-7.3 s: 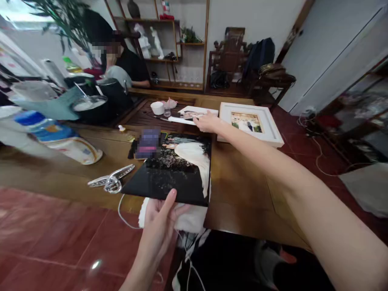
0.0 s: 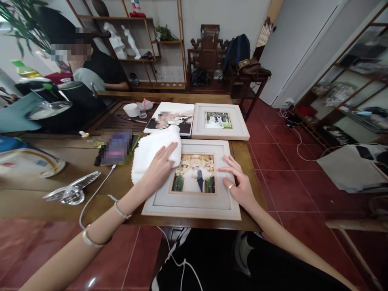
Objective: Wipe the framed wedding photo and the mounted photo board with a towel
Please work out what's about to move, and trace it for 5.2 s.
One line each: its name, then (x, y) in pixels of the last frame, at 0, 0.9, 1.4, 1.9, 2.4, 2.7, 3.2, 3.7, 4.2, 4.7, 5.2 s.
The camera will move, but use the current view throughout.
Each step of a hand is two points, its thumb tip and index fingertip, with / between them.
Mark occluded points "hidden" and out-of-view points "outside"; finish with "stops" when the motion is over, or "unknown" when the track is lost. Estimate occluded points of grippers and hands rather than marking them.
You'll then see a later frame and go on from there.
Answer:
white towel: (156, 154) (163, 190) (168, 149) (166, 207) (172, 146) (171, 188) (180, 157) (181, 203) (189, 151) (190, 147) (153, 171)
left hand: (169, 162)/(172, 171) (178, 207)/(175, 212) (180, 164)/(183, 161) (180, 233)/(186, 230) (186, 160)/(189, 158) (186, 213)/(192, 205) (195, 172)/(200, 168) (201, 228)/(205, 217) (201, 165)/(206, 164) (195, 164)/(202, 165) (159, 186)/(167, 189)
right hand: (226, 179)/(218, 172) (226, 178)/(219, 164) (227, 179)/(216, 164) stops

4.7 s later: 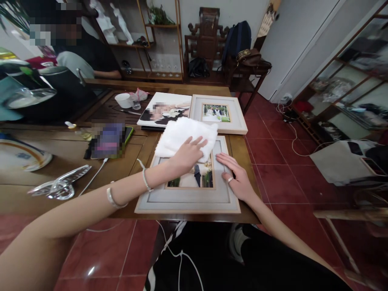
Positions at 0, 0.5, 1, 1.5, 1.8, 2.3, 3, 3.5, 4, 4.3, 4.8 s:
white towel: (186, 140) (147, 164) (155, 161) (150, 173) (161, 195) (179, 188) (197, 152) (169, 187) (162, 135) (154, 159) (158, 174)
left hand: (191, 157)/(198, 159) (153, 180)/(162, 182) (158, 182)/(169, 181) (155, 201)/(167, 194) (175, 232)/(181, 222) (194, 218)/(199, 213) (215, 170)/(217, 163) (187, 214)/(191, 205) (165, 151)/(175, 148) (162, 181)/(171, 180) (168, 198)/(180, 195)
right hand: (224, 172)/(215, 158) (225, 173)/(214, 158) (225, 174)/(214, 158) (224, 173)/(213, 158) (224, 173)/(213, 158) (223, 173)/(214, 158) (225, 168)/(225, 148) (222, 174)/(212, 162) stops

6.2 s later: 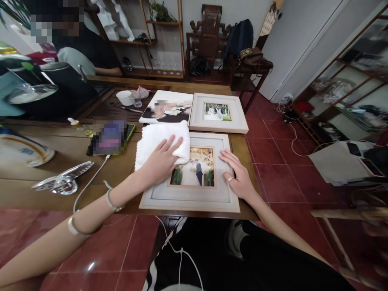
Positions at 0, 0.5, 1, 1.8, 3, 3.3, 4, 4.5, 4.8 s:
white towel: (162, 144) (170, 183) (162, 143) (167, 147) (174, 132) (170, 169) (179, 136) (182, 188) (193, 169)
left hand: (176, 164)/(177, 162) (182, 208)/(189, 205) (179, 158)/(180, 156) (174, 166)/(181, 163) (183, 152)/(189, 147) (178, 192)/(189, 189) (192, 156)/(197, 151) (196, 217)/(202, 209) (207, 194)/(213, 187)

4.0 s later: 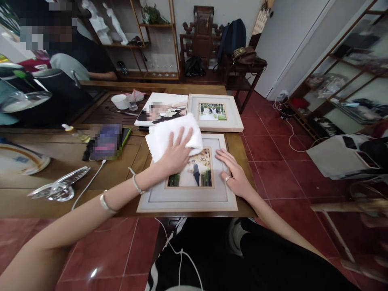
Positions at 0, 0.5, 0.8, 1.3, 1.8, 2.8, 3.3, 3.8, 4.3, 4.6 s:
white towel: (174, 137) (179, 189) (189, 169) (190, 177) (153, 174) (171, 142) (146, 181) (154, 142) (154, 182) (157, 186)
left hand: (188, 157)/(194, 151) (193, 217)/(199, 209) (204, 194)/(210, 186) (199, 209)/(207, 201) (156, 197)/(164, 200) (175, 154)/(185, 157) (154, 197)/(166, 197) (153, 159)/(166, 157) (152, 210)/(169, 203) (159, 214)/(174, 206)

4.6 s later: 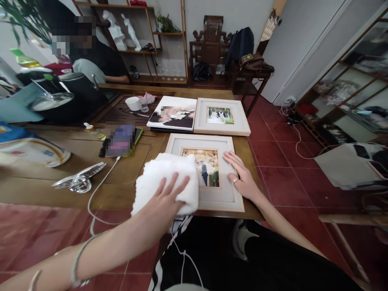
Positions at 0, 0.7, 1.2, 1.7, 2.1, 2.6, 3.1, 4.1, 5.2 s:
white towel: (167, 184) (169, 167) (169, 168) (170, 147) (165, 191) (176, 135) (184, 196) (188, 206) (181, 191)
left hand: (168, 211)/(182, 204) (178, 190)/(183, 184) (183, 190)/(187, 184) (180, 166)/(184, 161) (172, 219)/(181, 216) (185, 152)/(189, 147) (191, 224)/(201, 216) (200, 241)/(209, 224) (194, 218)/(200, 207)

